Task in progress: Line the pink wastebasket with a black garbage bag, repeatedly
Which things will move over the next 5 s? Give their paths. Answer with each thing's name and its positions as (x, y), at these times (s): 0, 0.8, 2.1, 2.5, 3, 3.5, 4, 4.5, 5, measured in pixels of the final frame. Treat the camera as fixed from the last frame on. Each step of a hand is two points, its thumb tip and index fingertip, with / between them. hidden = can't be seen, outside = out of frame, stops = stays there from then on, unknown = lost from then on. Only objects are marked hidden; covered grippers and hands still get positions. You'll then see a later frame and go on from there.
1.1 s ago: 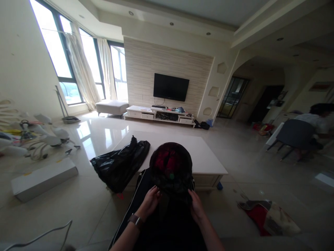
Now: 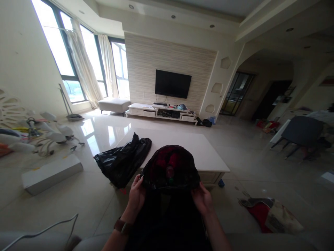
black drawstring garbage bag: (170, 172) (176, 180) (168, 175) (168, 177) (167, 181) (167, 177) (171, 179) stops
left hand: (144, 177)/(141, 175) (157, 197)/(159, 188) (130, 172)/(126, 172) (128, 180)/(128, 166) (135, 178)/(136, 175) (131, 173)/(127, 169) (138, 187)/(136, 180) (140, 198)/(142, 190) (140, 181)/(136, 170)
right hand: (198, 182)/(199, 180) (197, 185)/(199, 184) (208, 181)/(213, 189) (208, 184)/(214, 191) (201, 189)/(205, 183) (213, 187)/(218, 181) stops

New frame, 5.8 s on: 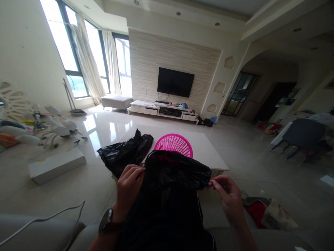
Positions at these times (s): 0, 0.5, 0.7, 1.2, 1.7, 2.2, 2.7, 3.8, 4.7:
black drawstring garbage bag: (174, 171) (175, 171) (174, 172) (171, 172) (170, 172) (170, 173) (171, 166) (169, 148) (175, 151)
left hand: (144, 171)/(146, 172) (145, 170)/(147, 169) (143, 166)/(142, 168) (140, 165)/(137, 165) (139, 165)/(134, 165) (139, 167)/(131, 163) (143, 156)/(134, 150) (144, 140)/(145, 138) (158, 117)/(153, 123)
right hand: (213, 181)/(214, 180) (213, 182)/(214, 182) (212, 182)/(213, 182) (211, 183)/(213, 183) (211, 183)/(212, 184) (211, 183)/(213, 184) (212, 170)/(213, 163) (202, 118)/(204, 122) (197, 119)/(195, 120)

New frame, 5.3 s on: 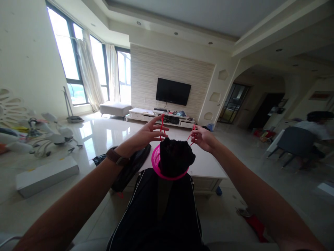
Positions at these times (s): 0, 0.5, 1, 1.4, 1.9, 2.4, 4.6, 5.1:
black drawstring garbage bag: (175, 157) (173, 156) (171, 157) (171, 156) (172, 157) (173, 159) (204, 142) (201, 148)
pink plastic wastebasket: (163, 166) (163, 166) (163, 166) (163, 166) (163, 166) (163, 166) (170, 153) (171, 153)
left hand: (165, 134)/(164, 115) (167, 140)/(162, 119) (161, 117)/(154, 113) (166, 119)/(157, 112) (174, 121)/(172, 112) (178, 124)/(182, 121) (165, 161)/(164, 157) (164, 160)/(163, 157)
right hand: (193, 132)/(193, 127) (193, 128)/(197, 111) (184, 140)/(189, 123) (193, 122)/(196, 114) (187, 111)/(186, 111) (175, 128)/(174, 122) (234, 112)/(234, 113) (223, 142)/(226, 143)

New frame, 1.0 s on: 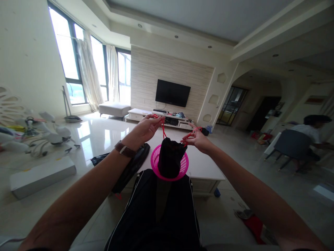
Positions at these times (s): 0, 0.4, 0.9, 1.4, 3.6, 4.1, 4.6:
black drawstring garbage bag: (171, 158) (171, 157) (172, 158) (173, 160) (202, 143) (200, 150) hidden
pink plastic wastebasket: (169, 167) (169, 167) (169, 167) (169, 167) (170, 154) stops
left hand: (161, 118)/(154, 115) (167, 121)/(158, 114) (175, 123)/(172, 114) (178, 125)/(182, 123) (164, 162)/(163, 158) (163, 161)/(163, 158) (165, 159)/(164, 156)
right hand: (184, 141)/(188, 124) (192, 124)/(196, 116) (187, 113)/(186, 113) (175, 130)/(174, 124) (233, 115)/(232, 115) (222, 144)/(224, 145) unknown

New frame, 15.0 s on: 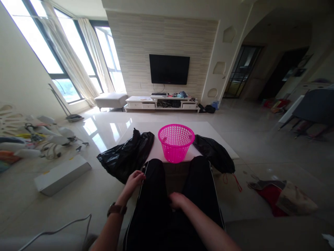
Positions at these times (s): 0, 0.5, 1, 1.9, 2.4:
black drawstring garbage bag: (127, 156) (127, 156) (124, 153) (131, 144) (136, 137)

